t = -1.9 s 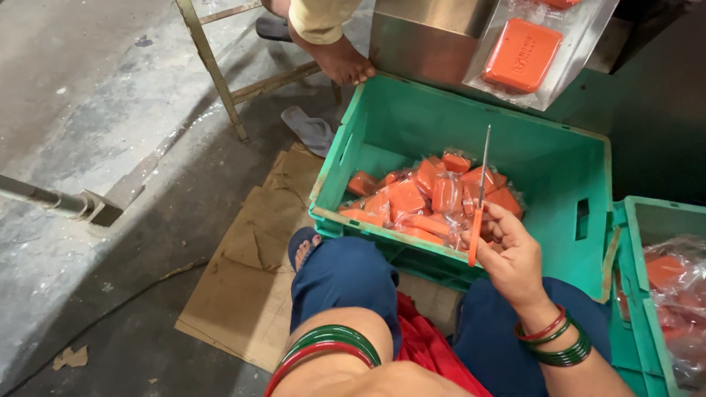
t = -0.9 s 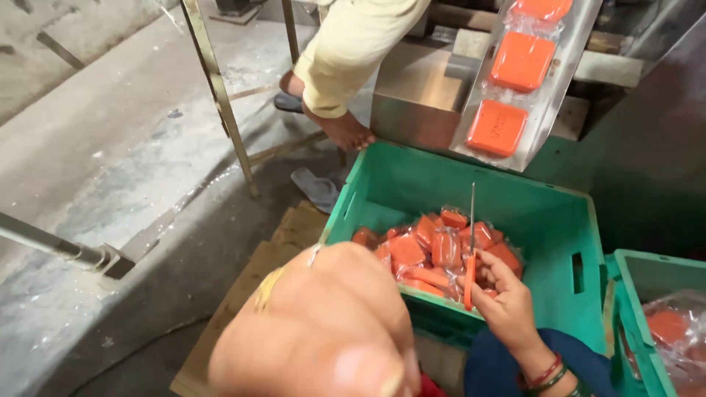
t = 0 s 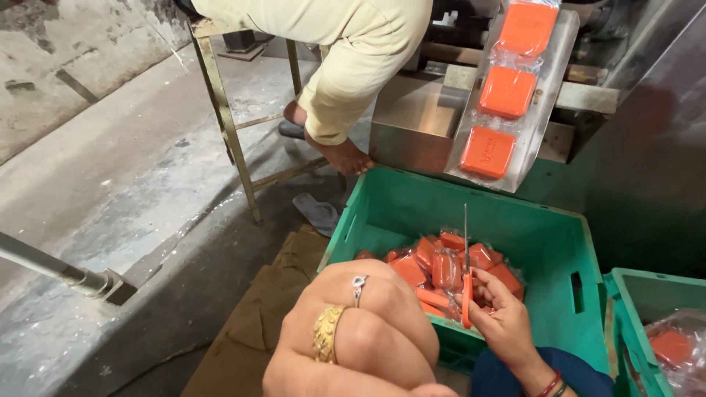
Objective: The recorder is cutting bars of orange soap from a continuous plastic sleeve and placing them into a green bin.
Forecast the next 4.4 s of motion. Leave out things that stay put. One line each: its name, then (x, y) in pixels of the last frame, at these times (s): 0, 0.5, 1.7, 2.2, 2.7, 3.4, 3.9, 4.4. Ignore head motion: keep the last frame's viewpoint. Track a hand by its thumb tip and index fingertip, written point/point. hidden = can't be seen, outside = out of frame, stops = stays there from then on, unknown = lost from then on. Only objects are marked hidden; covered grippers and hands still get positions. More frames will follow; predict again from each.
left hand: outside/(434, 391) outside/(462, 395) outside outside unknown

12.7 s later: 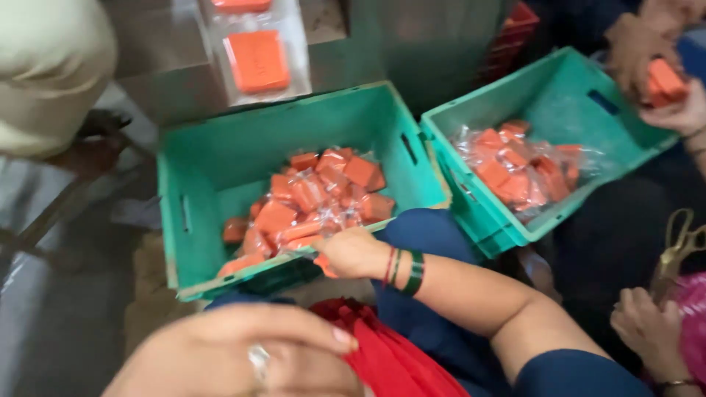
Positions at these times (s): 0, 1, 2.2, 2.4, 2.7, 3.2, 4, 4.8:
orange-handled scissors: (323, 262) (396, 184) (334, 322) (321, 321) (291, 320) stops
wrapped orange soap bar: hidden (269, 212) (210, 216) (195, 211) (192, 209) (183, 196) hidden hidden
wrapped orange soap bar: hidden hidden hidden hidden (295, 254) (317, 165) (196, 217) (199, 211)
left hand: (284, 376)/(318, 360) (314, 228)/(292, 223) (168, 222)/(189, 194) (169, 225)/(183, 199) (176, 217)/(181, 194) (169, 199)/(163, 181) (169, 214)/(187, 195) (179, 207)/(177, 195)
right hand: (330, 269)/(326, 257) (414, 209)/(412, 170) (344, 311)/(350, 310) (306, 325)/(307, 321) (290, 258)/(291, 260) (325, 171)/(305, 169) (285, 136)/(286, 137) (342, 144)/(335, 142)

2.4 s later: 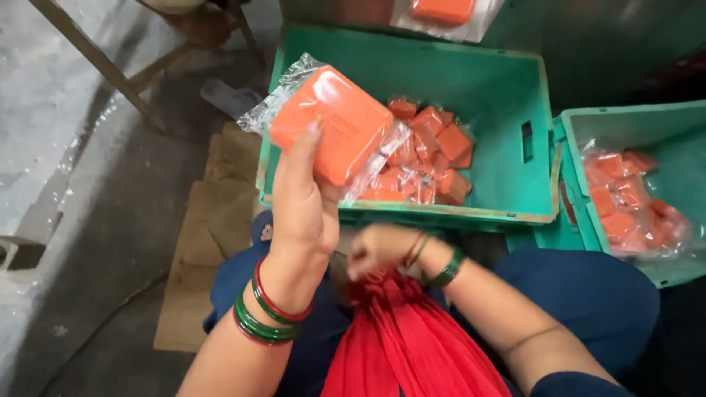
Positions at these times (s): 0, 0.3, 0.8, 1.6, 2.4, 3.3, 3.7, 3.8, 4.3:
wrapped orange soap bar: (331, 125) (325, 120) (316, 100) hidden hidden hidden hidden hidden hidden
wrapped orange soap bar: hidden (364, 198) (444, 116) (319, 130) (324, 124) hidden hidden hidden hidden
wrapped orange soap bar: hidden hidden hidden hidden (437, 111) (395, 121) outside outside outside
left hand: (305, 131)/(318, 105) (312, 124)/(315, 98) (305, 99)/(299, 75) (298, 117)/(314, 101) (311, 112)/(304, 97) (364, 87)/(396, 50) (403, 112)/(398, 81) (386, 126)/(385, 87) (341, 131)/(344, 101)
right hand: (357, 272)/(355, 268) (361, 201)/(356, 202) (454, 128)/(426, 117) (430, 70)/(427, 72) (455, 100)/(445, 96) (401, 136)/(414, 65) outside outside outside

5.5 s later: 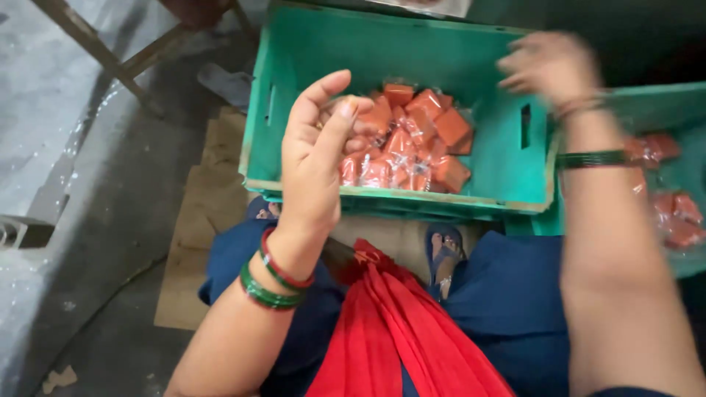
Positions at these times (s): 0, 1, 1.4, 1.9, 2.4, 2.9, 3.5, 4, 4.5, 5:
orange-handled scissors: (360, 254) (360, 254) (360, 254) (360, 254) (360, 254) (321, 267) (474, 258) (674, 334) (487, 380) (440, 359)
plastic strip of three orange soap bars: hidden (388, 132) (368, 115) (337, 120) (238, 116) (210, 115) (309, 78) (455, 217) (442, 201) (447, 195)
left hand: (351, 112)/(348, 81) (259, 110)/(257, 88) (347, 128)/(305, 58) (330, 90)/(322, 71) (218, 92)/(194, 82) (135, 96)/(160, 62) (296, 70)/(292, 43) (396, 206)/(392, 179) (341, 194)/(358, 179) (344, 193)/(367, 176)
right hand: (531, 62)/(520, 61) (380, 121)/(385, 113) (393, 101)/(387, 76) (366, 161)/(364, 156) (365, 247)/(363, 249) (369, 253)/(364, 237) (509, 249)/(503, 208) (526, 304)/(527, 258) (454, 341)/(436, 321) (434, 291)/(415, 291)

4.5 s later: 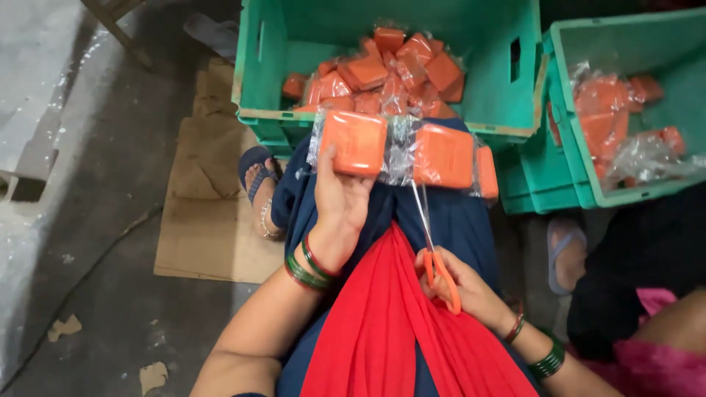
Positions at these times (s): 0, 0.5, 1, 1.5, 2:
orange-handled scissors: (430, 249) (382, 211) (408, 159) (407, 149) (378, 167)
left hand: (328, 149)/(345, 135) (330, 147)/(353, 131) (334, 152)/(354, 138) (328, 163)/(344, 147) (319, 170)/(336, 153)
right hand: (432, 279)/(417, 265) (415, 237)/(398, 239) (413, 223)/(402, 232) (408, 214)/(395, 225) (401, 206)/(390, 219)

